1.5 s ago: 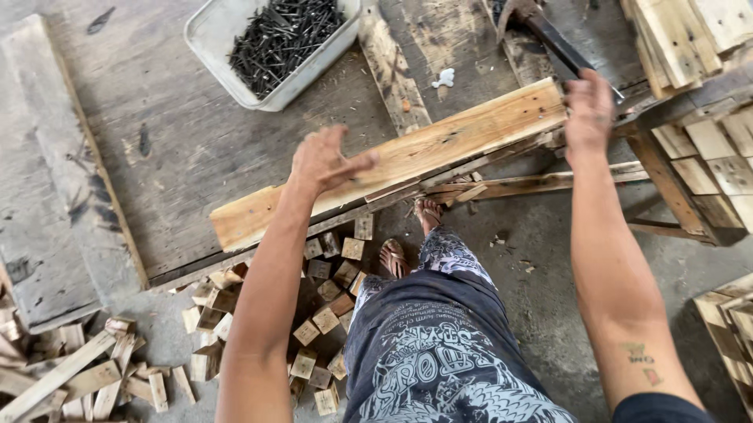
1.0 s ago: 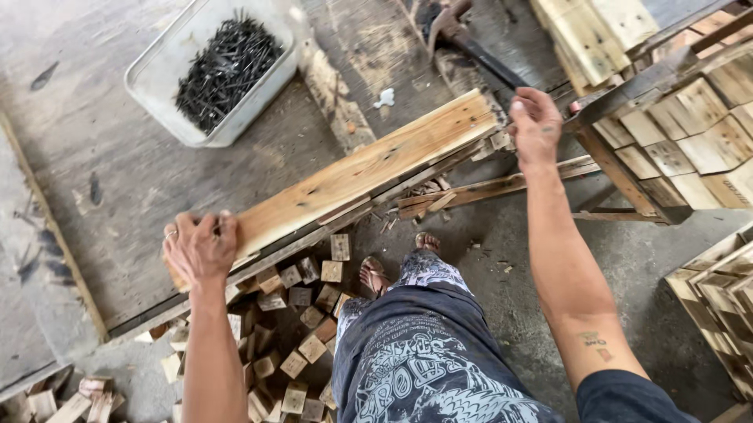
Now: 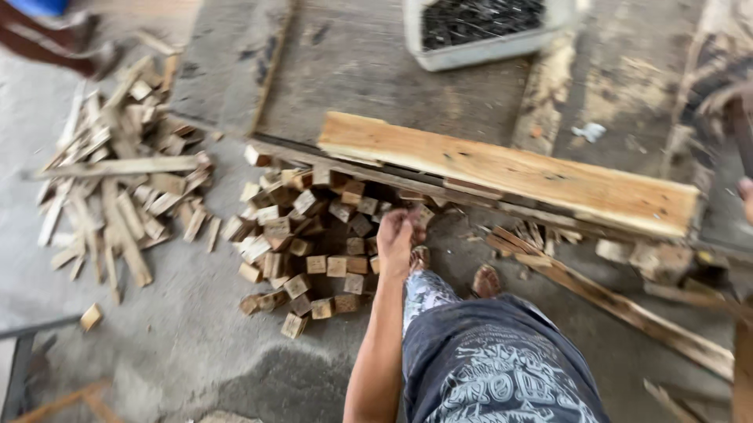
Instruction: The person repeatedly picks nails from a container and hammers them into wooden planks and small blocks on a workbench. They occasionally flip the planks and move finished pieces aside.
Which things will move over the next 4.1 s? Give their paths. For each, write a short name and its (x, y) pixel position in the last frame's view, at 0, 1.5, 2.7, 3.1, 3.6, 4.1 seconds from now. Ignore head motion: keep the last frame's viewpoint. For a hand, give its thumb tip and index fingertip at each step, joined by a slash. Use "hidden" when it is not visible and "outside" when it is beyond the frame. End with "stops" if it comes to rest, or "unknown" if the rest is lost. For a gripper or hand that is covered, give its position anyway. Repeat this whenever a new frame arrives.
wooden plank with attached blocks: (506, 173) (487, 184) (511, 193) (483, 183) (501, 188) (492, 178)
claw hammer: hidden (488, 323) (493, 296) (493, 299) (522, 331) (525, 335)
left hand: (407, 216)/(406, 208) (491, 161)/(477, 167) (500, 175)/(493, 172) (489, 175)/(484, 172) (508, 175)/(510, 162) (458, 168)/(447, 157)

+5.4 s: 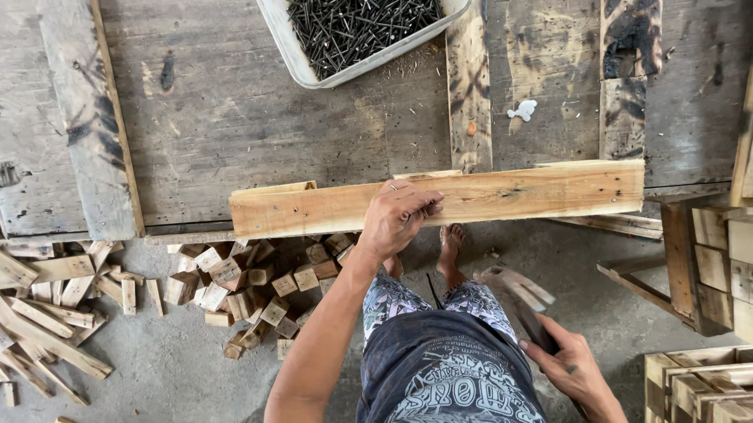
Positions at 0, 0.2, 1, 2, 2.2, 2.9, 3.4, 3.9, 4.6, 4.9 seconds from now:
claw hammer: (532, 320) (550, 305) (522, 249) (528, 254) (523, 244) (575, 274) (558, 255) (567, 266) (554, 254) (569, 257)
metal nail: (431, 209) (436, 207) hidden (449, 205) (449, 202) (450, 210) stops
left hand: (437, 208)/(440, 197) (441, 208)/(442, 199) (422, 194)/(438, 182) (449, 202)/(452, 195) (447, 200)/(452, 197) (431, 170)/(431, 154) (431, 171)/(415, 178) (422, 231)/(423, 168) (428, 236)/(426, 176) (435, 241)/(425, 171)
right hand: (520, 341)/(531, 317) (536, 336)/(544, 308) (512, 281)/(530, 261) (516, 288)/(528, 262) (517, 286)/(531, 253) (548, 310)/(563, 289) (537, 290)/(549, 269) (544, 299)/(554, 279) (535, 288)/(543, 267) (547, 299)/(556, 273)

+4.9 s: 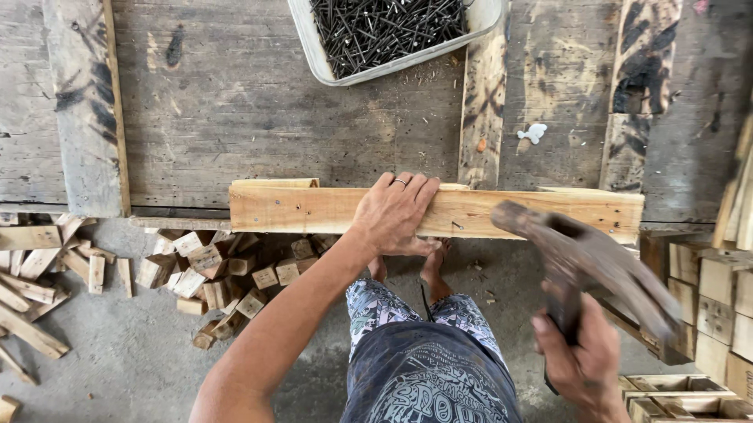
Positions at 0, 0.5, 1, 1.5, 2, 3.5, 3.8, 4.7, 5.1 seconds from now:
claw hammer: (565, 282) (598, 282) (705, 334) (683, 371) (688, 390) (489, 255) (493, 258) (537, 233) (524, 240)
metal nail: hidden hidden hidden hidden hidden hidden (362, 4) (414, 188) (425, 195)
left hand: (433, 252)/(430, 181) (425, 234)/(429, 179) (430, 231)/(431, 177) (434, 233)/(435, 174) (423, 230)/(433, 161) (359, 8)/outside (360, 9)/(364, 9) (419, 195)/(420, 188) (427, 198)/(423, 190)
right hand: (540, 322)/(551, 297) (559, 330)/(569, 315) (612, 332)/(628, 323) (574, 347)/(592, 338) (569, 320)/(568, 320) (487, 289)/(492, 275) (487, 289)/(498, 274) (519, 273)/(525, 272) (512, 279)/(520, 257)

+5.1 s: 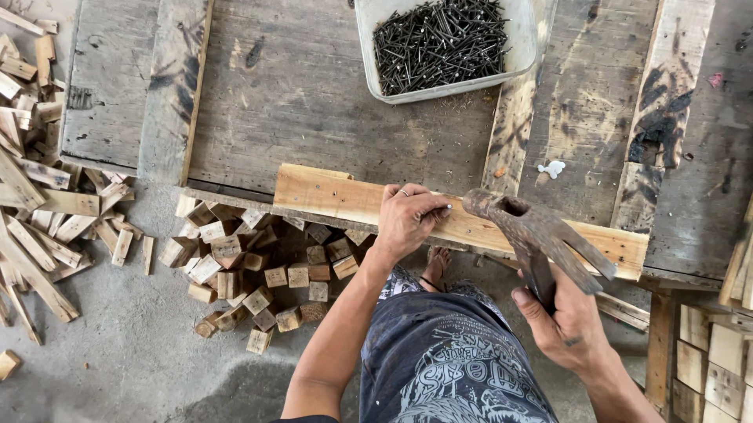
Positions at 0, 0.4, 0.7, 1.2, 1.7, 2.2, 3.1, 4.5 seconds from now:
claw hammer: (533, 258) (541, 255) (514, 251) (574, 273) (579, 264) (512, 171) (555, 170) (511, 268)
left hand: (448, 212)/(445, 205) (450, 215)/(451, 205) (446, 216)/(453, 200) (411, 217)/(426, 198) (399, 233)/(424, 193) (411, 266)/(427, 186) (405, 240)/(425, 190) (411, 228)/(431, 189)
right hand: (517, 293)/(527, 275) (518, 284)/(537, 275) (507, 282)/(523, 277) (551, 303)/(557, 300) (558, 299)/(562, 291) (511, 191)/(516, 192) (553, 204)/(560, 188) (501, 301)/(517, 298)

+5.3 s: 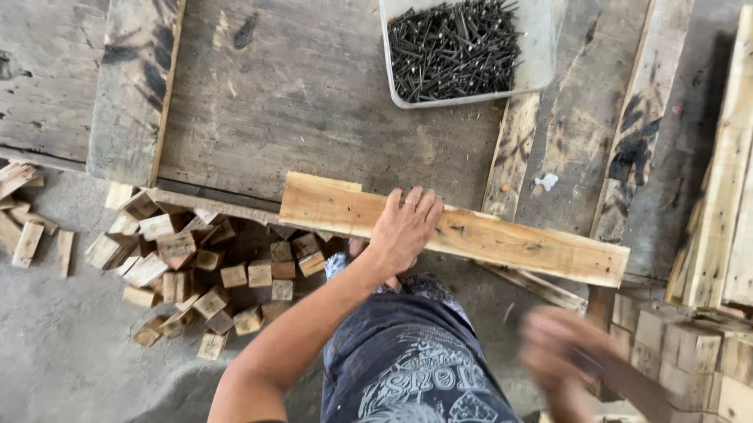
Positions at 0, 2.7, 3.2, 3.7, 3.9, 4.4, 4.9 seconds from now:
wooden plank with attached blocks: (449, 230) outside outside outside outside outside outside
claw hammer: (629, 382) hidden hidden hidden (533, 331) (627, 172) (651, 187)
left hand: (413, 242)/(437, 196) (268, 101)/(206, 13) (282, 80)/(201, 14) outside outside (380, 135)/(348, 81) (465, 254)/(473, 229)

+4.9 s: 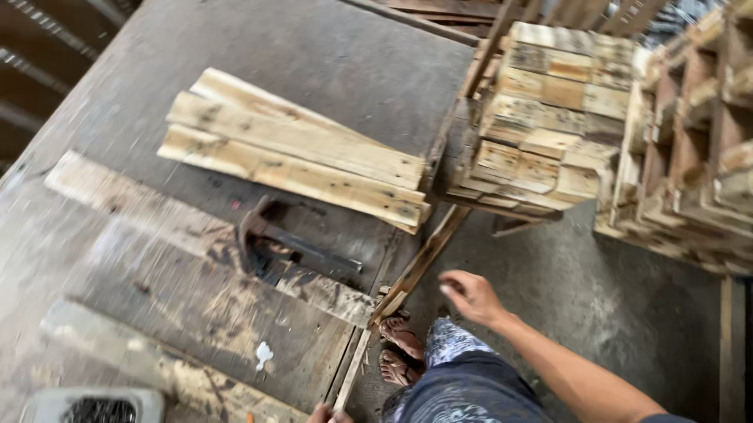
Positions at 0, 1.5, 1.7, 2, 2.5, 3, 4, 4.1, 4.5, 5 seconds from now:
pale wooden block with nail holes: hidden (505, 154) (468, 205) (355, 406) outside outside outside outside outside outside
weathered tan wooden block: hidden (638, 64) (585, 121) outside outside outside stops
dark brown wooden block: hidden (631, 141) (591, 148) (429, 266) outside (204, 419) outside outside outside outside
left hand: (352, 393)/(329, 376) (525, 155)/(482, 141) (492, 207)/(438, 208) (375, 413)/outside outside outside outside outside outside outside
right hand: (445, 289)/(444, 279) (614, 171)/(627, 162) (579, 177)/(584, 159) (441, 273)/(436, 234) outside/(243, 409) outside/(179, 408) outside outside outside outside

